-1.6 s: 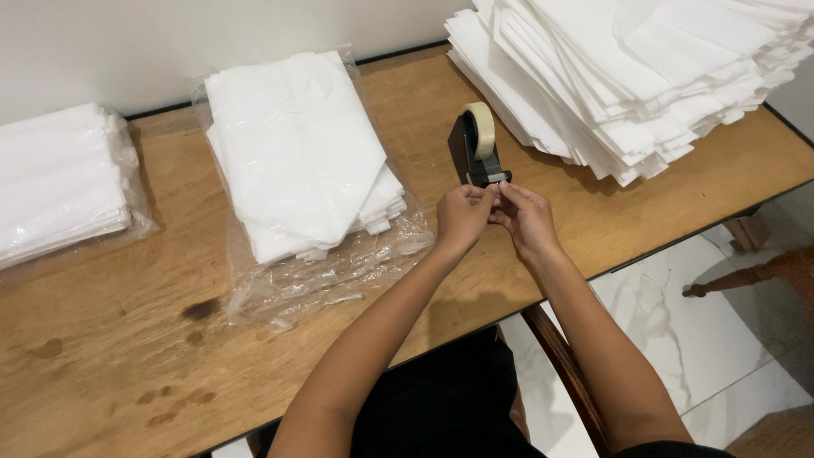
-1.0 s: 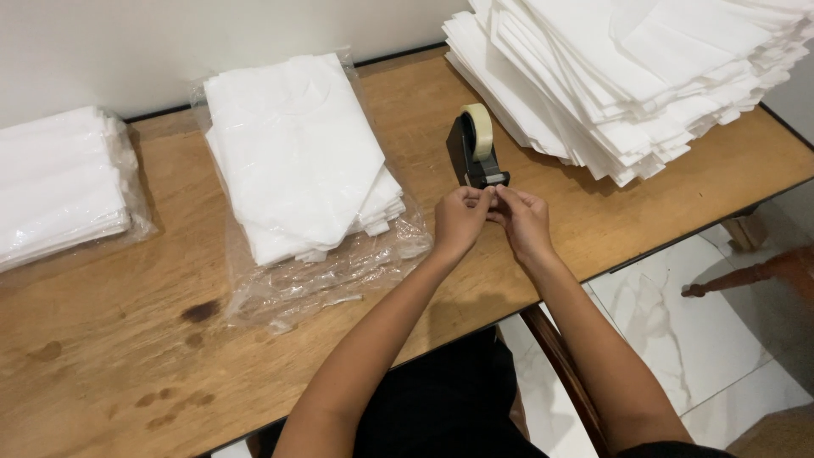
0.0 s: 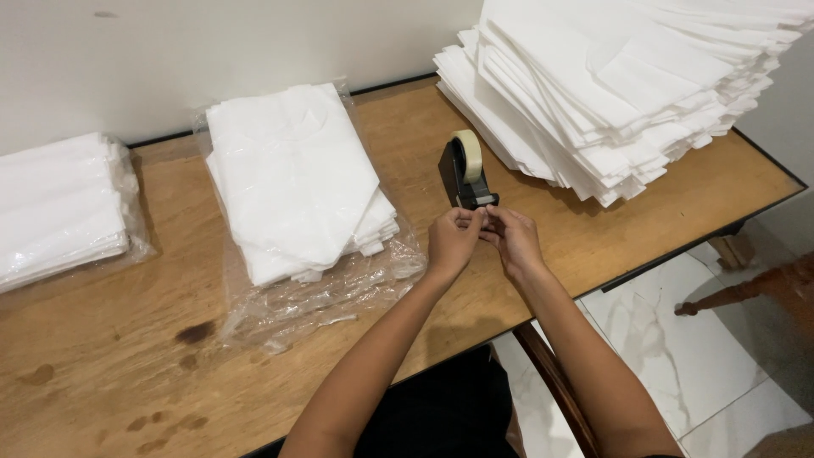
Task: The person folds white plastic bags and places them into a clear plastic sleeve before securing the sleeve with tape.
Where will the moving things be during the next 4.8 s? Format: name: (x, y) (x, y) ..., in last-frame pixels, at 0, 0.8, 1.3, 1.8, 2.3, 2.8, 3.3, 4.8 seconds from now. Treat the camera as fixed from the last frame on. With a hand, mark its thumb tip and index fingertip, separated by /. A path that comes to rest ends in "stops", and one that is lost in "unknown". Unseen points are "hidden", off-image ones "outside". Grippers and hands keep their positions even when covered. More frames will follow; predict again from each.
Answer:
strip of clear tape: (485, 209) (484, 210) (483, 210) (483, 217) (454, 252) (388, 267) (378, 290) (339, 250)
left hand: (482, 209)/(480, 218) (481, 211)/(480, 218) (481, 210)/(480, 219) (481, 218)/(480, 224) (450, 268)/(449, 252) (378, 278)/(381, 270) (383, 301)/(381, 302) (312, 281)/(304, 255)
right hand: (487, 206)/(483, 211) (485, 207)/(480, 213) (485, 208)/(480, 211) (486, 212)/(480, 215) (459, 239)/(450, 241) (419, 267)/(403, 255) (411, 260)/(382, 274) (370, 234)/(366, 234)

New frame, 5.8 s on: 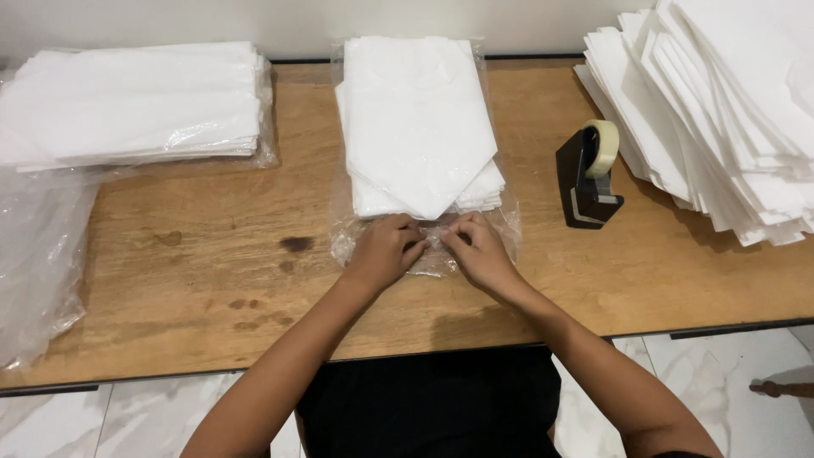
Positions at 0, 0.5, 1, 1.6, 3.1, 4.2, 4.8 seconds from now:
left hand: (426, 245)/(421, 243) (417, 246)/(424, 229) (420, 246)/(427, 240) (418, 247)/(424, 243) (353, 271)/(343, 262) (354, 201)/(333, 221) (395, 202)/(396, 184)
right hand: (442, 235)/(444, 244) (440, 236)/(444, 244) (438, 235)/(442, 245) (438, 244)/(449, 253) (517, 272)/(510, 253) (499, 188)/(499, 204) (489, 195)/(501, 203)

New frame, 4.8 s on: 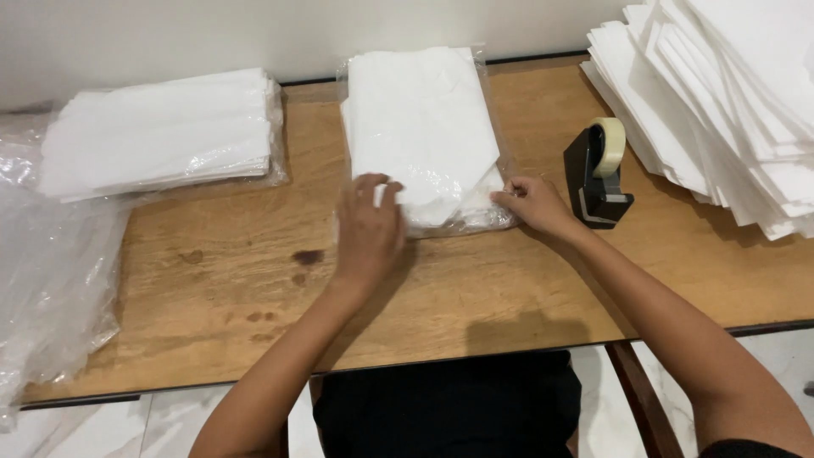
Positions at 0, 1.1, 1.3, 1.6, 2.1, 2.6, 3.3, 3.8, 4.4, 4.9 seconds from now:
strip of clear tape: hidden hidden hidden hidden (616, 190) (621, 200) (622, 199) (620, 201) stops
left hand: (396, 212)/(397, 194) (481, 186)/(484, 185) stops
right hand: (494, 199)/(506, 206) (567, 176)/(571, 167) (623, 178)/(627, 181) (622, 181)/(627, 188) (620, 182)/(619, 191) (627, 190)/(619, 194) (636, 196)/(628, 198) (623, 203)/(619, 209) (630, 204)/(621, 217) (651, 199)/(614, 213)

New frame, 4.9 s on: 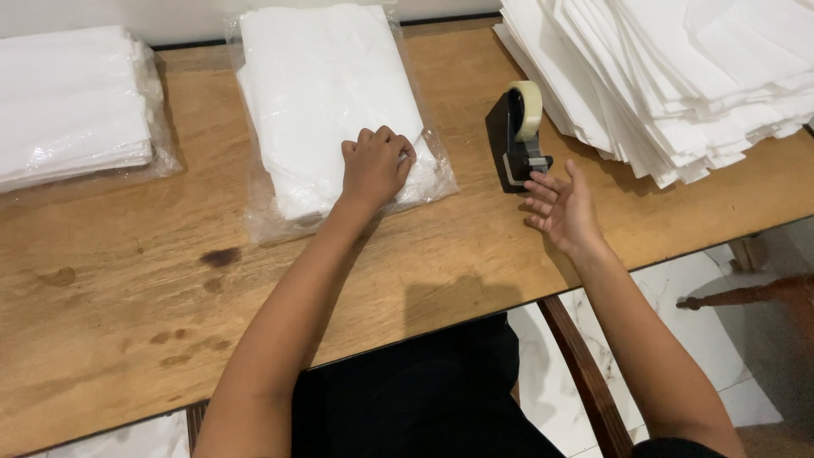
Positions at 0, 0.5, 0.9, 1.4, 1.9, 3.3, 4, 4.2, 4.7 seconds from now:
strip of clear tape: (537, 170) (537, 169) (536, 170) (534, 170) (533, 170) (490, 189) (409, 150) (398, 138) (383, 139)
right hand: (566, 161)/(533, 176) (543, 163)/(535, 173) (542, 164)/(535, 176) (543, 164)/(533, 174) (541, 167)/(530, 171) (494, 187)/(495, 178) (422, 164)/(410, 144) (430, 155)/(401, 129) (432, 144)/(378, 126)

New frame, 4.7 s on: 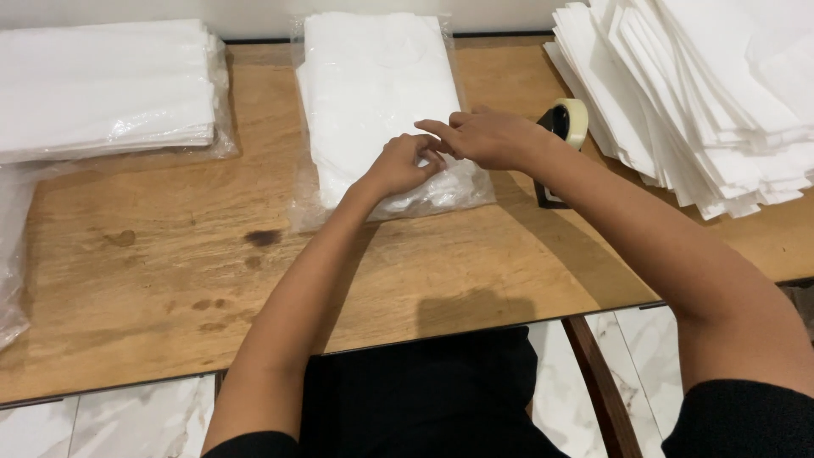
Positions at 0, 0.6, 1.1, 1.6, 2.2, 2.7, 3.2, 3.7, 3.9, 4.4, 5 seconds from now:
strip of clear tape: (430, 140) (431, 146) (446, 167) (451, 163) (455, 161) (453, 159) (452, 165) (449, 161) (449, 161) (449, 161) hidden
left hand: (442, 168)/(446, 154) (446, 170)/(448, 148) (447, 169)/(439, 123) (449, 169)/(437, 120) (450, 167)/(432, 116) (450, 164)/(427, 116) (445, 168)/(426, 111) (443, 166)/(443, 164) (443, 165)/(442, 154) (443, 169)/(440, 155) (509, 179)/(508, 170)
right hand: (476, 149)/(426, 127) (469, 148)/(423, 123) (463, 136)/(429, 83) (454, 168)/(478, 106) (455, 164)/(481, 104) (454, 165)/(484, 105) (455, 169)/(488, 117) (455, 167)/(458, 159) (457, 167)/(454, 158) (460, 167)/(453, 153) (540, 164)/(544, 147)

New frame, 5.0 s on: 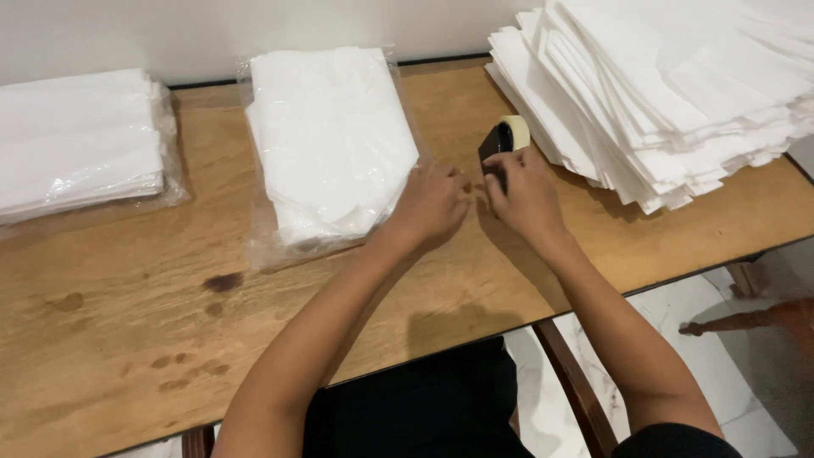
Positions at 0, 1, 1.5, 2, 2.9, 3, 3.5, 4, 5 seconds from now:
strip of clear tape: hidden (528, 184) (536, 187) (536, 191) (531, 195) (531, 194) (532, 197) stops
left hand: (464, 198)/(462, 190) (532, 182)/(519, 188) (544, 175)/(520, 181) (535, 191)/(531, 198) (531, 199)/(523, 201) (532, 198)/(523, 199) (528, 199)/(523, 202) stops
right hand: (490, 181)/(492, 165) (535, 182)/(531, 189) (539, 177)/(535, 182) (539, 187)/(535, 191) (533, 197)/(536, 206) (535, 199)/(536, 205) (539, 197)/(535, 200) (541, 196)/(535, 202) (529, 197)/(527, 197)

